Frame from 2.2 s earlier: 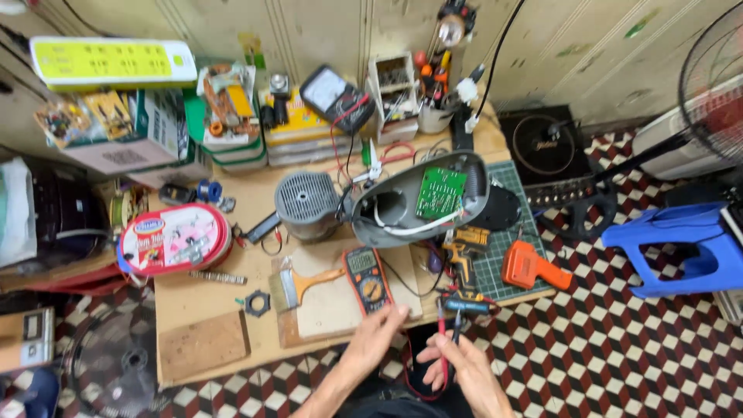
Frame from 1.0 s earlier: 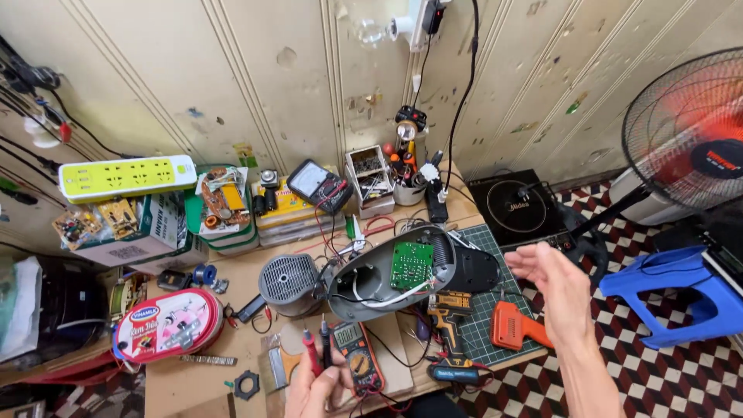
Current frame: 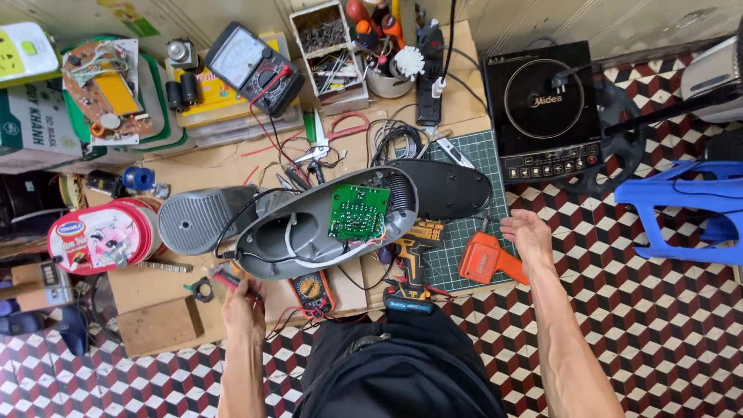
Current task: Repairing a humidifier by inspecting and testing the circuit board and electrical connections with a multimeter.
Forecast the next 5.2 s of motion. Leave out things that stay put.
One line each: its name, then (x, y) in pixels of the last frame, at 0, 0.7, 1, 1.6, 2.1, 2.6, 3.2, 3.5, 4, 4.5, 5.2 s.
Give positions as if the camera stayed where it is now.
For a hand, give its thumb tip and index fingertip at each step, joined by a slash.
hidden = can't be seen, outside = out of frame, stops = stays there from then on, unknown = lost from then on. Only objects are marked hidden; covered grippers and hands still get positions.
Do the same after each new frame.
grey humidifier body with green circuit board: (327, 224) (327, 224) (327, 224) (333, 231) (295, 230) (308, 222) (307, 222) (312, 225) (315, 224) (308, 236) (300, 241)
red multimeter probe: (229, 282) (244, 270) (229, 271) stops
black multimeter probe: (232, 276) (251, 268) (235, 268) stops
black power cord with plug: (398, 142) (398, 142) (398, 142) (398, 142) (398, 142) (304, 192) (335, 131) (358, 109) (388, 150) (388, 150) (357, 310)
left hand: (242, 283)/(243, 278) (253, 287)/(240, 277) (236, 290)/(246, 269) (228, 272)/(242, 253) (234, 268)/(246, 251) (245, 268)/(257, 254) (243, 267)/(255, 253) (244, 266)/(258, 257) (234, 260)/(248, 256) (229, 263)/(245, 251) (230, 260)/(247, 248)
right hand: (515, 222)/(511, 212) (424, 264)/(422, 262) (430, 221)/(421, 220) (394, 186)/(381, 188) (334, 167)/(328, 169) (303, 196)/(292, 183) (310, 110)/(304, 111) (308, 75)/(314, 65) (378, 171)/(374, 176) (369, 274)/(366, 250) (367, 323)/(365, 312)

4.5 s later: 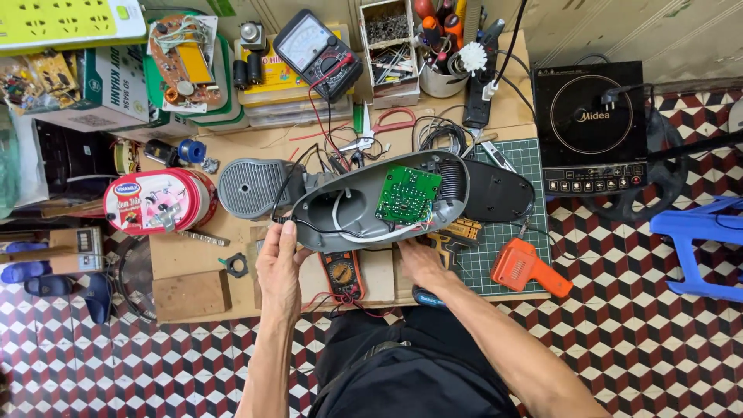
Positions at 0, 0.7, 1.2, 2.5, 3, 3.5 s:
grey humidifier body with green circuit board: (374, 202) (377, 195) (380, 196) (379, 194) (385, 189) (385, 189)
black power cord with plug: (439, 137) (399, 289) (393, 314) (344, 375) (491, 357) (477, 309)
left hand: (287, 224)/(301, 216) (287, 222)/(301, 214) (287, 223)/(301, 213) (278, 226)/(293, 216) (350, 323)/(353, 300) (396, 366)/(401, 353)
right hand: (403, 260)/(401, 236) (416, 298)/(415, 287) (398, 338)/(399, 325) outside/(312, 409) outside/(431, 379) (498, 301)/(475, 294)

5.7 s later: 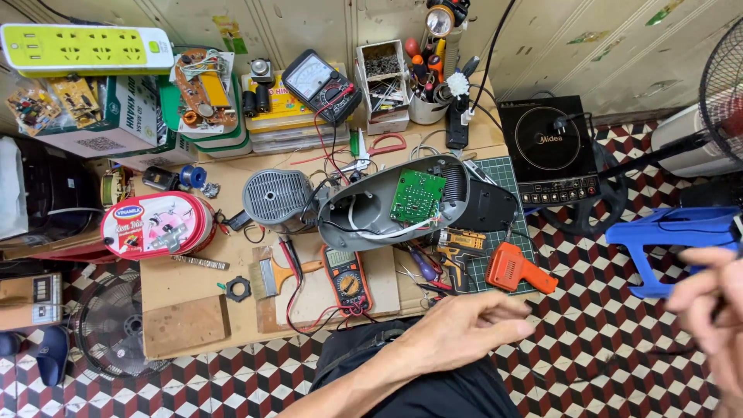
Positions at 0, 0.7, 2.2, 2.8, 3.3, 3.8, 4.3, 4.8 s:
black power cord with plug: (717, 308) (460, 227) outside outside outside outside outside (485, 43)
left hand: (518, 330)/(513, 319) (474, 236)/(492, 228) outside outside outside outside outside unknown
right hand: (709, 287)/(686, 272) (482, 273)/(475, 257) outside outside outside outside outside unknown

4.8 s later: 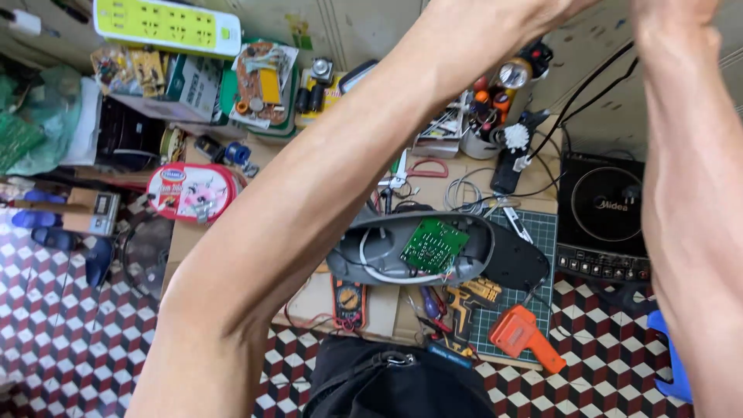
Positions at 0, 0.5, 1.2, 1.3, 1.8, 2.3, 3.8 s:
grey humidifier body with green circuit board: (412, 247) (412, 247) (412, 247) (412, 247) (412, 247) (412, 247) (413, 217)
red multimeter probe: hidden (268, 265) (287, 246) (281, 252) (361, 331) (394, 317) (374, 190)
black multimeter probe: hidden (275, 264) (294, 246) (290, 250) (374, 335) (405, 323) (501, 235)

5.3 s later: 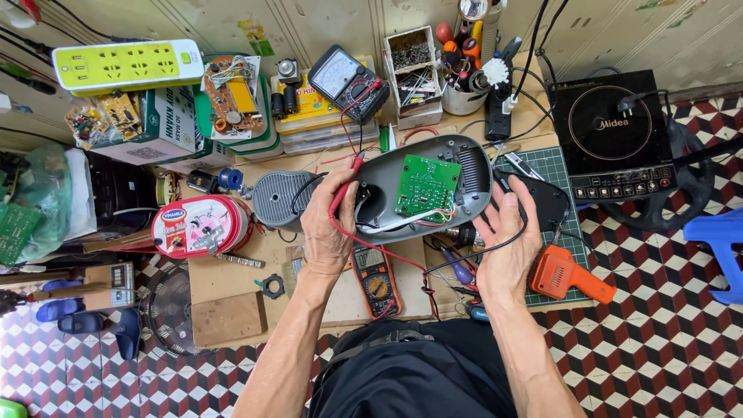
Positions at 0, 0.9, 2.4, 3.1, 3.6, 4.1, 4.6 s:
grey humidifier body with green circuit board: (409, 188) (415, 199) (410, 202) (414, 205) (416, 209) (423, 205) (413, 191)
red multimeter probe: (352, 172) (400, 210) (469, 296) (568, 276) (547, 249) (562, 216) (514, 201)
black multimeter probe: (507, 190) (516, 199) (454, 262) (357, 231) (363, 235) (355, 222) (340, 194)
left hand: (355, 185)/(346, 169) (400, 220)/(396, 206) (441, 313)/(436, 292) (364, 243)/(361, 219) (381, 232)/(381, 217) (370, 214)/(369, 200) (354, 185)/(349, 170)
right hand: (514, 198)/(512, 179) (521, 204)/(519, 187) (470, 310)/(470, 276) (572, 288)/(576, 259) (603, 259)/(562, 243) (559, 220)/(559, 202) (506, 190)/(501, 179)

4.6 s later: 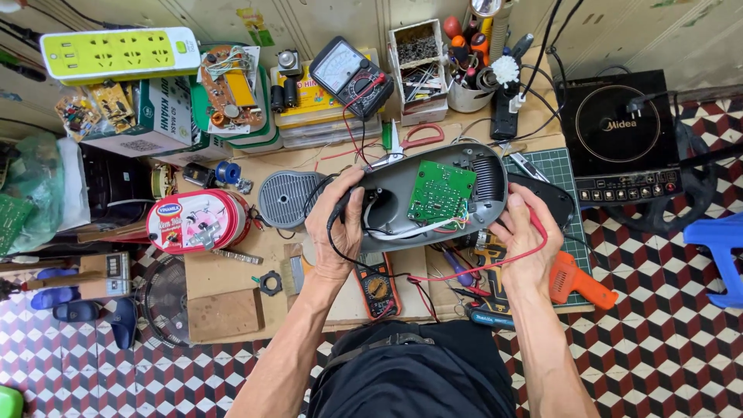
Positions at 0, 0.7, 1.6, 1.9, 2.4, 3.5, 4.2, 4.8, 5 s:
grey humidifier body with green circuit board: (420, 195) (401, 185) (401, 182) (398, 182) (398, 184) (395, 182) (391, 184) (405, 196) (412, 203)
red multimeter probe: (526, 209) (516, 195) (510, 184) (508, 184) (508, 187) (506, 185) (498, 184) (509, 195) (515, 203)
black multimeter probe: (345, 199) (317, 182) (318, 175) (313, 177) (312, 178) (307, 177) (302, 178) (325, 193) (342, 204)
left hand: (359, 189)/(355, 174) (329, 172)/(324, 157) (331, 167)/(324, 151) (329, 165)/(322, 151) (329, 167)/(320, 153) (323, 165)/(313, 151) (319, 167)/(310, 153) (343, 182)/(332, 167) (360, 193)/(352, 179)
right hand: (517, 197)/(513, 185) (506, 189)/(505, 173) (502, 187)/(503, 170) (501, 188)/(503, 168) (500, 189)/(502, 169) (502, 188)/(501, 168) (494, 190)/(494, 169) (512, 202)/(511, 183) (515, 206)/(515, 189)

